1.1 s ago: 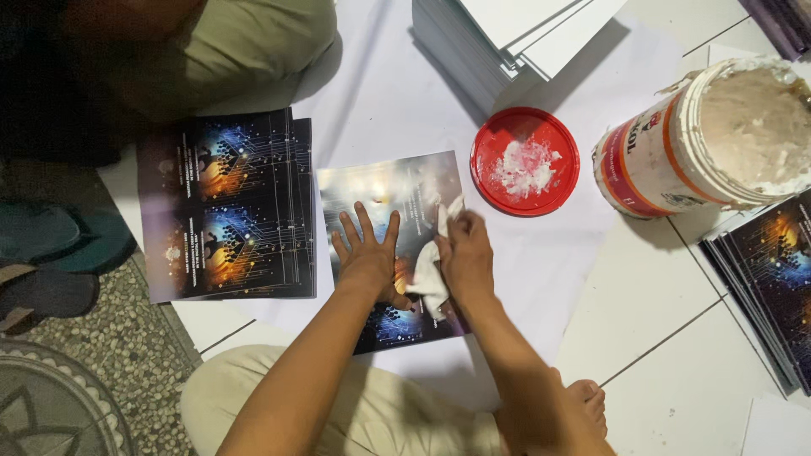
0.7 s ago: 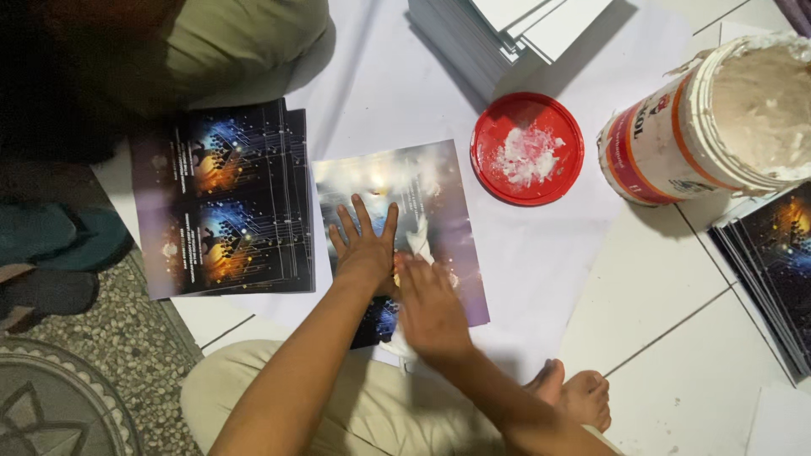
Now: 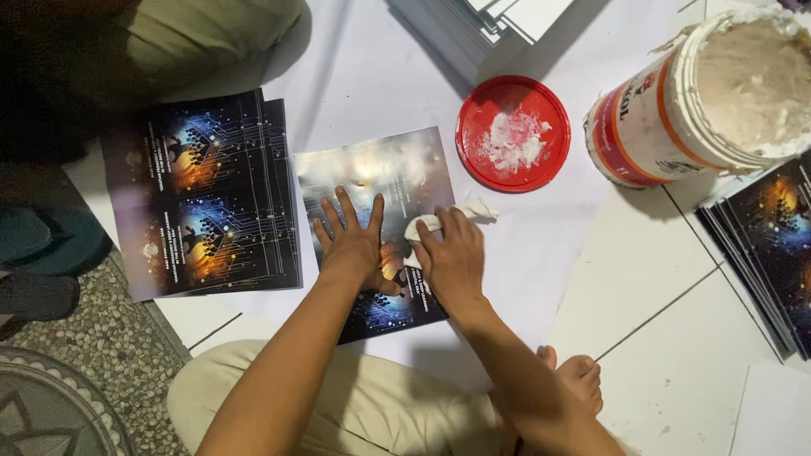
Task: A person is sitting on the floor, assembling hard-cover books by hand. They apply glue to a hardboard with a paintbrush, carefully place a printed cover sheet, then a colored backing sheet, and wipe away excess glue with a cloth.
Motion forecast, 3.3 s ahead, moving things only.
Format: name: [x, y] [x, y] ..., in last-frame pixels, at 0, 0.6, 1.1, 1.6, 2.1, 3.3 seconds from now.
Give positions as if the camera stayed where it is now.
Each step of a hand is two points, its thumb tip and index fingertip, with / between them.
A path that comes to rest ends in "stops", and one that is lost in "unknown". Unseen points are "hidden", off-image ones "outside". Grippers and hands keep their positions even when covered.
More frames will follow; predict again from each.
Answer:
white wiping cloth: [437, 228] [439, 189] [423, 146] [418, 133] [423, 186] [496, 329]
left hand: [385, 290]/[380, 200] [384, 293]/[379, 199] [388, 297]/[377, 200] [390, 301]/[375, 202] [388, 301]/[377, 201] [400, 309]/[373, 203]
right hand: [413, 246]/[419, 231] [419, 212]/[416, 194] [422, 168]/[415, 151] [416, 151]/[411, 131] [429, 198]/[424, 180] [497, 350]/[492, 335]

